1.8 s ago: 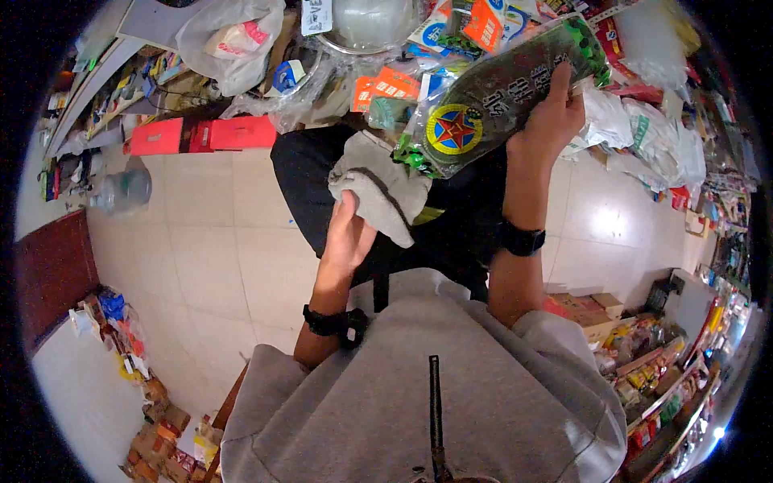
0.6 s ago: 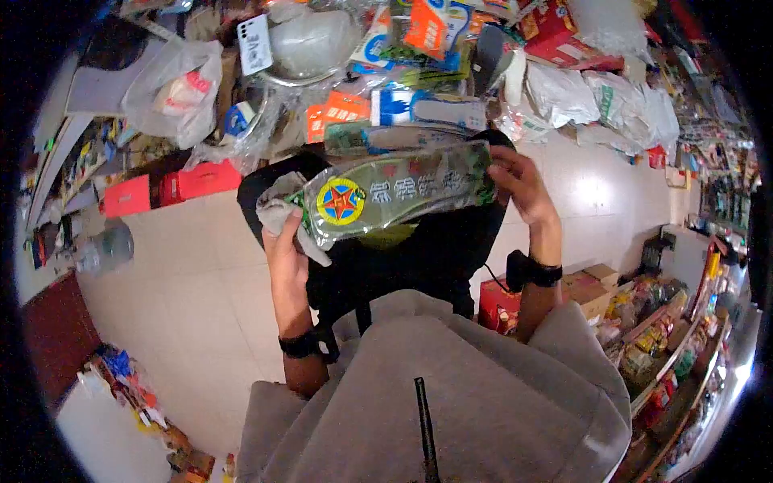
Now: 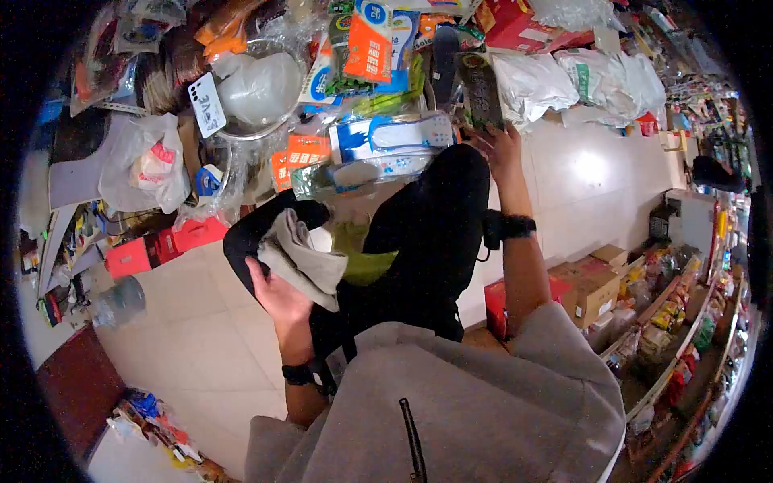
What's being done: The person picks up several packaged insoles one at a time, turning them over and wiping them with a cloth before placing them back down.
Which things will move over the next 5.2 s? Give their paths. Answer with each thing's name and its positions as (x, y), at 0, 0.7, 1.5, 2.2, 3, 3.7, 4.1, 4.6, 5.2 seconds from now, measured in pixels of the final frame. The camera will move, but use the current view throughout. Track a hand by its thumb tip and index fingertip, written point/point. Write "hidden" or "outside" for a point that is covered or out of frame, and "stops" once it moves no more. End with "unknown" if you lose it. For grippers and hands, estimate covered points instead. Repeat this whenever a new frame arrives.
grey cloth: (302, 257) (321, 254) (308, 245) (290, 273) (299, 275) (284, 265) (318, 285) (310, 262) (338, 272)
green camouflage insole pack with star logo: (479, 92) (449, 71) stops
blue-edged white insole pack: (405, 135) (405, 135) (405, 135) (405, 135) (407, 130) (381, 183) (344, 222) (319, 215) (336, 214)
left hand: (246, 257)/(280, 222) (263, 250)/(292, 218) (281, 244)/(315, 221) (253, 277)/(267, 250) (257, 283)/(272, 258) (254, 270)/(264, 243) (294, 252)/(327, 231) (307, 249)/(306, 238) (336, 263)/(336, 243)
right hand: (489, 121)/(488, 113) (415, 147)/(412, 146) (313, 295)/(308, 285) (420, 131)/(447, 118) (441, 124)/(454, 118) (406, 140)/(408, 106) (339, 165)/(337, 132) (339, 219)/(348, 198) (346, 236)/(355, 224)

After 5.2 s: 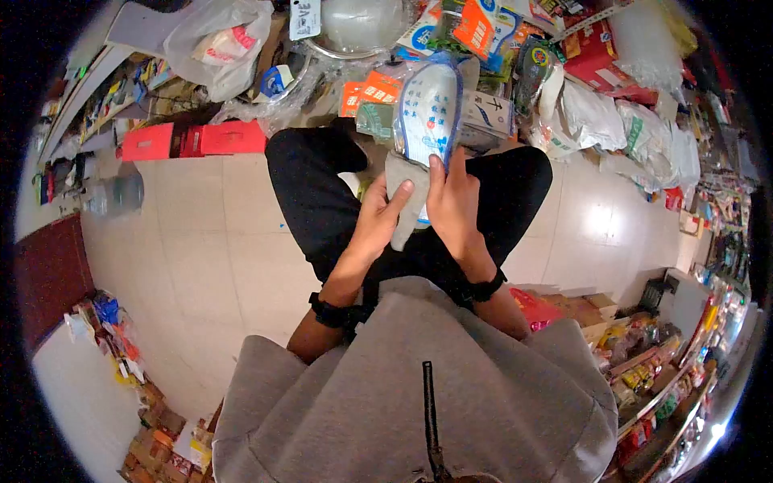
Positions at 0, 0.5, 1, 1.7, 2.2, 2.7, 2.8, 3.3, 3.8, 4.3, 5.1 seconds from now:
grey cloth: (406, 191) (401, 179) (380, 172) (357, 156) (340, 133) (329, 120) (327, 115) (316, 116) (288, 154) (323, 206) (289, 168)
blue-edged white insole pack: (428, 135) (417, 140) (401, 165) (379, 182) (372, 196) (376, 203) (377, 206) (379, 206) (430, 156) (342, 168) (406, 180)
left hand: (412, 179)/(412, 164) (402, 171)/(396, 157) (375, 152)/(381, 145) (364, 143)/(372, 144) (348, 122)/(349, 118) (332, 107)/(335, 103) (331, 105)/(333, 101) (318, 101)/(315, 97) (245, 153)/(265, 124) (296, 171)/(327, 144) (249, 168)/(271, 137)
right hand: (432, 157)/(442, 151) (429, 158)/(431, 146) (410, 175)/(419, 167) (392, 199)/(393, 180) (390, 216)/(394, 205) (397, 222)/(396, 209) (399, 224)/(398, 207) (404, 222)/(404, 211) (434, 193)/(443, 173) (388, 197)/(397, 167) (416, 194)/(434, 196)

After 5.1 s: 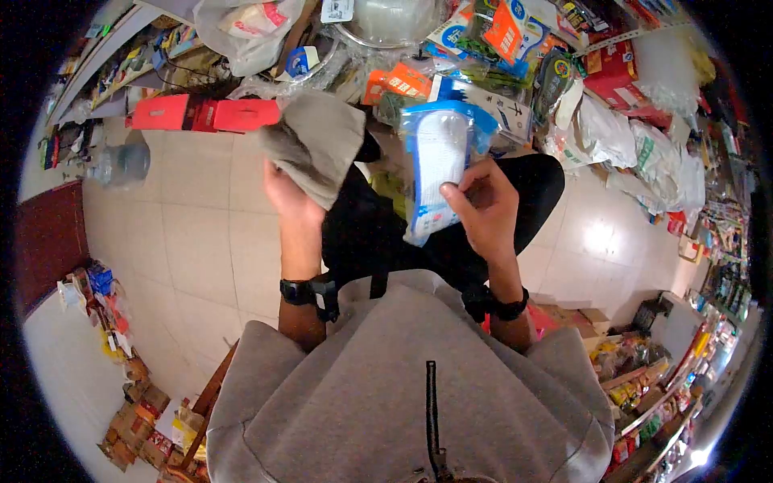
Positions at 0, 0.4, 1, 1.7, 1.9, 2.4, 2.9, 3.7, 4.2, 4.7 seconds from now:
grey cloth: (314, 145) (367, 144) (413, 168) (402, 168) (400, 172) (390, 163) (402, 171) (401, 200) (399, 212) (390, 208)
blue-edged white insole pack: (440, 167) (413, 187) (433, 170) (425, 150) (429, 147) (413, 133) (424, 126) (436, 121) (452, 109) (466, 113)
left hand: (273, 140)/(299, 111) (361, 121)/(373, 115) (422, 167)/(410, 147) (417, 175)/(404, 142) (413, 178)/(401, 146) (380, 139)/(393, 135) (412, 163)/(405, 153) (424, 200)/(414, 172) (420, 212)/(409, 182) (407, 210)/(400, 179)
right hand: (444, 183)/(461, 187) (413, 182)/(446, 158) (451, 140)/(459, 130) (430, 143)/(434, 148) (437, 136)/(438, 142) (423, 162)/(427, 145) (435, 153)/(439, 141) (452, 140)/(452, 128) (460, 124)/(459, 125) (472, 122)/(470, 124)

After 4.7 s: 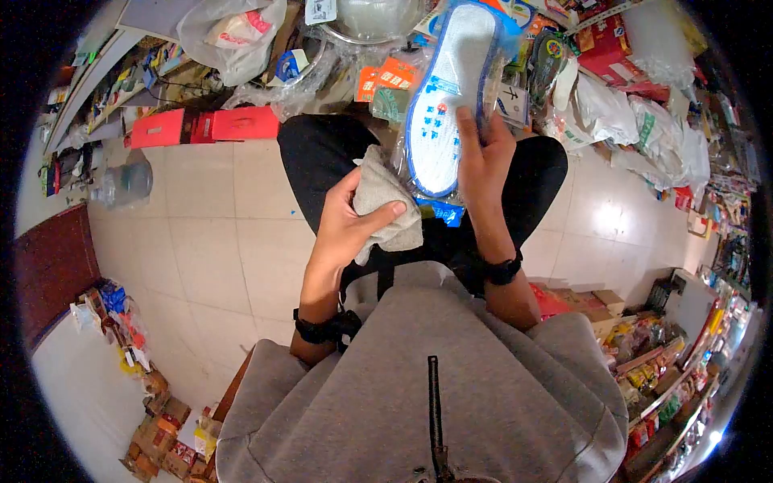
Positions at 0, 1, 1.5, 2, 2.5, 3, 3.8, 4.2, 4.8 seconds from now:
grey cloth: (386, 203) (384, 181) (374, 162) (378, 177) (357, 176) (361, 168) (357, 172) (365, 170) (370, 176)
blue-edged white insole pack: (454, 100) (436, 171) (419, 144) (538, 53) (518, 25) stops
white and blue rectangular insole pack with calligraphy: (510, 103) (510, 103) (510, 103) (510, 103) (510, 103) (510, 103) (510, 103) (510, 103) (490, 88)
orange and blue insole pack: (492, 17) (492, 17) (492, 17) (492, 17) (495, 1) outside outside stops
left hand: (403, 204)/(395, 173) (404, 188)/(396, 158) (399, 157)/(384, 137) (347, 150)/(370, 139) (326, 155)/(349, 141) (325, 145)/(351, 133) (323, 151)/(346, 135) (331, 147)/(360, 132) (335, 161)/(369, 142)
right hand: (461, 110)/(460, 111) (445, 185)/(439, 174) (457, 194)/(455, 175) (543, 73)/(550, 75) (520, 41)/(531, 41) (478, 22)/(480, 11) (488, 21)/(503, 13) (523, 43)/(538, 40) (522, 102)/(531, 100)

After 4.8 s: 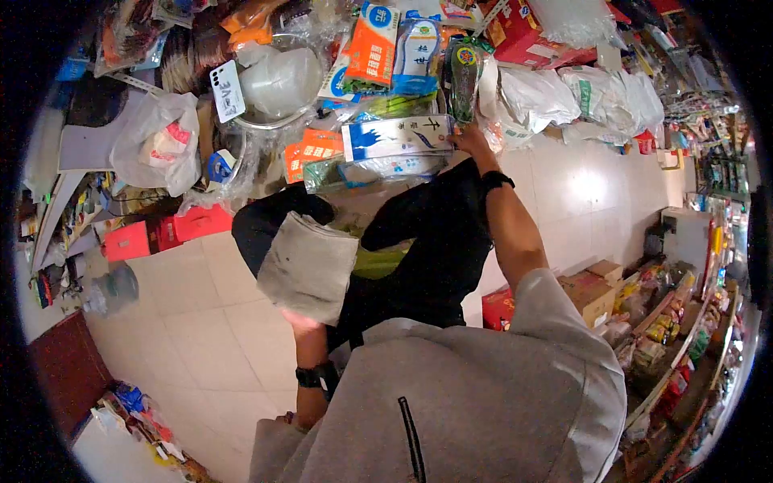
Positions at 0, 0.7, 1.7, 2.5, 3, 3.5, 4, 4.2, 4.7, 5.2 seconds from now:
grey cloth: (308, 268) (273, 262) (320, 231) (342, 260) (295, 265) (277, 243) (259, 252) (247, 248) (262, 249) (299, 251)
white and blue rectangular insole pack with calligraphy: (399, 138) (425, 141) (350, 225) (367, 192) (381, 185) (351, 207) (308, 250) (324, 252) (321, 250) (310, 232)
left hand: (273, 265)/(298, 237) (242, 270)/(257, 238) (321, 216)/(323, 209) (359, 263)/(344, 236) (258, 265)/(279, 232) (281, 235)/(281, 228) (270, 250)/(257, 239) (259, 241)/(248, 232) (235, 232)/(251, 209) (303, 243)/(302, 233)
right hand: (446, 128)/(455, 121) (471, 131)/(470, 111) (355, 201)/(362, 195) (413, 102)/(401, 108) (480, 90)/(459, 82) (415, 156)/(432, 126) (322, 241)/(316, 204) (318, 249)/(328, 228) (312, 249)/(324, 241) (318, 204)/(337, 214)

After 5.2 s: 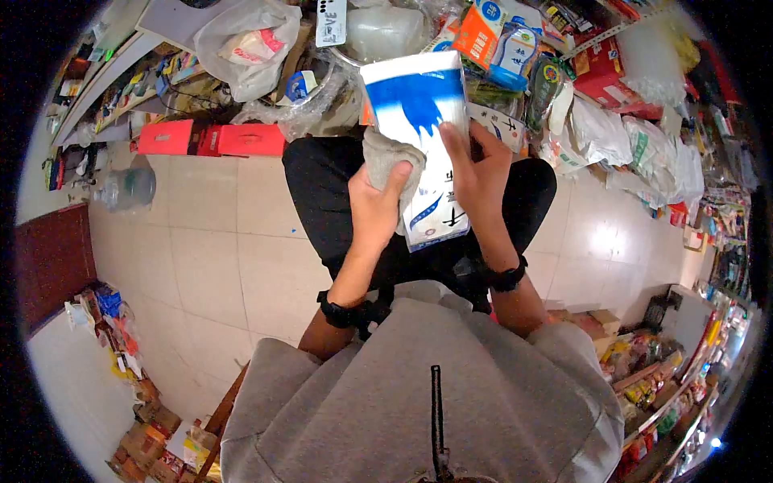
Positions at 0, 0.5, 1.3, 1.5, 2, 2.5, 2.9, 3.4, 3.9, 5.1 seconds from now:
grey cloth: (393, 167) (405, 197) (398, 145) (380, 150) (335, 175) (349, 176) (348, 183) (349, 178) (387, 166) (375, 166)
white and blue rectangular insole pack with calligraphy: (423, 147) (460, 127) (459, 107) (460, 118) (455, 147) (465, 136) (474, 143) (483, 150) (513, 142) (485, 155)
left hand: (405, 158)/(399, 153) (417, 210)/(410, 193) (416, 165)/(401, 142) (398, 160)/(388, 140) (312, 160)/(337, 140) (316, 162)/(351, 137) (307, 160)/(348, 134) (316, 168)/(348, 138) (358, 147)/(384, 138) (374, 144)/(384, 138)
right hand: (445, 124)/(449, 143) (487, 92)/(476, 104) (457, 128)/(462, 111) (452, 135)/(466, 114) (541, 122)/(516, 97) (524, 128)/(507, 110) (505, 140)/(504, 129) (526, 150)/(518, 135) (549, 151)/(543, 137) (504, 157)/(506, 144)

